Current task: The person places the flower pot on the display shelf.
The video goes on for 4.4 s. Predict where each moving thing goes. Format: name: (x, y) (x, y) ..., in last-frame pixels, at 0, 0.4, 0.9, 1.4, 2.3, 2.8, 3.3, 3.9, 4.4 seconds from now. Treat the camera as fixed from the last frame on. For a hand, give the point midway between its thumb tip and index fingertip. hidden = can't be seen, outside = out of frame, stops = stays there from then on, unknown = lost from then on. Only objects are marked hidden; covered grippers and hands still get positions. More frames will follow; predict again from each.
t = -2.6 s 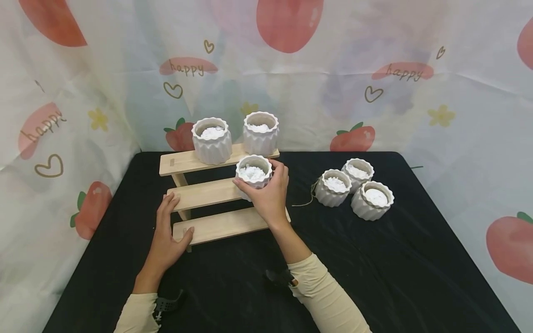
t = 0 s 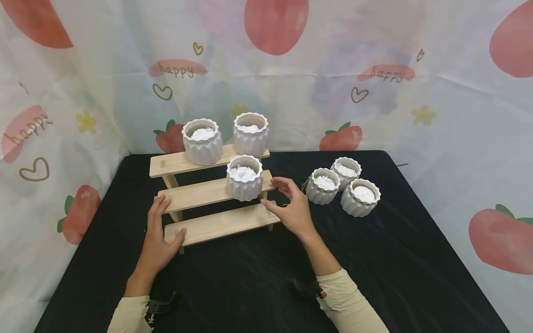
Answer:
right hand: (278, 190) (307, 190) (386, 180) (386, 190) (371, 192) (371, 193) (371, 192) (372, 196) (377, 192)

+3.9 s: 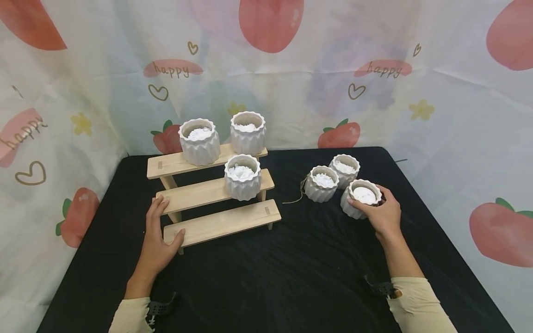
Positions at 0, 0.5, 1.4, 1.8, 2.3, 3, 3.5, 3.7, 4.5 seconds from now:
white ribbed flower pot: (361, 199) (367, 196) (361, 186) (354, 188) (333, 195) (293, 205) (262, 215) (252, 218) (210, 212)
right hand: (371, 192) (376, 189) (371, 178) (364, 178) (343, 186) (302, 198) (269, 208) (259, 210) (217, 206)

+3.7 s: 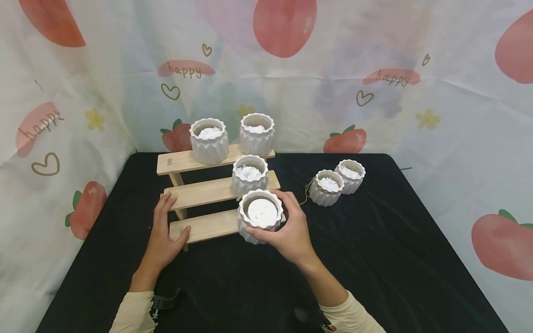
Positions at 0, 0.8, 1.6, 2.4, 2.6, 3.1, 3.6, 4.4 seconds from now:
white ribbed flower pot: (260, 216) (219, 210) (202, 197) (197, 190) stops
right hand: (266, 210) (225, 204) (209, 192) (203, 182) (204, 181) (204, 179) (205, 179) (209, 181)

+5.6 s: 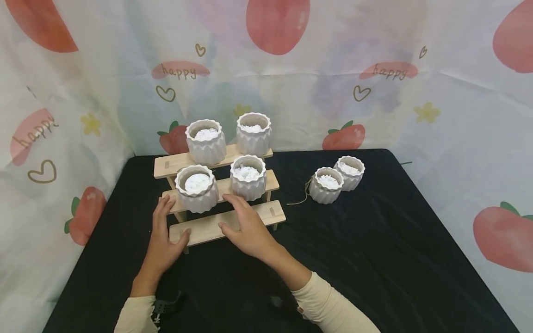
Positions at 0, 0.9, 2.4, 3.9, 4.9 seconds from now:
right hand: (232, 210) (317, 194) (336, 179) (334, 180) (325, 183)

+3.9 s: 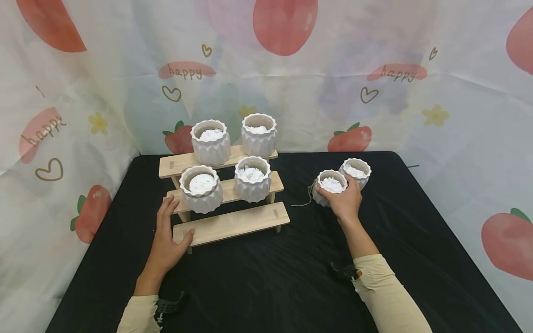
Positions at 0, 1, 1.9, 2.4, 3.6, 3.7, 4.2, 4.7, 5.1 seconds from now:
white ribbed flower pot with twine: (330, 188) (322, 192) (300, 200) (290, 205) (281, 209) stops
right hand: (339, 182) (330, 185) (307, 192) (296, 198) (287, 203) stops

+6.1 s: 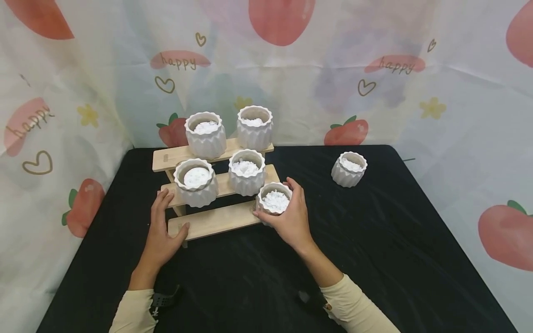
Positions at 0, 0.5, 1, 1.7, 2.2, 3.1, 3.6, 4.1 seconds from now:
right hand: (280, 194) (287, 197) (317, 193) (363, 181) (363, 170) (360, 163) stops

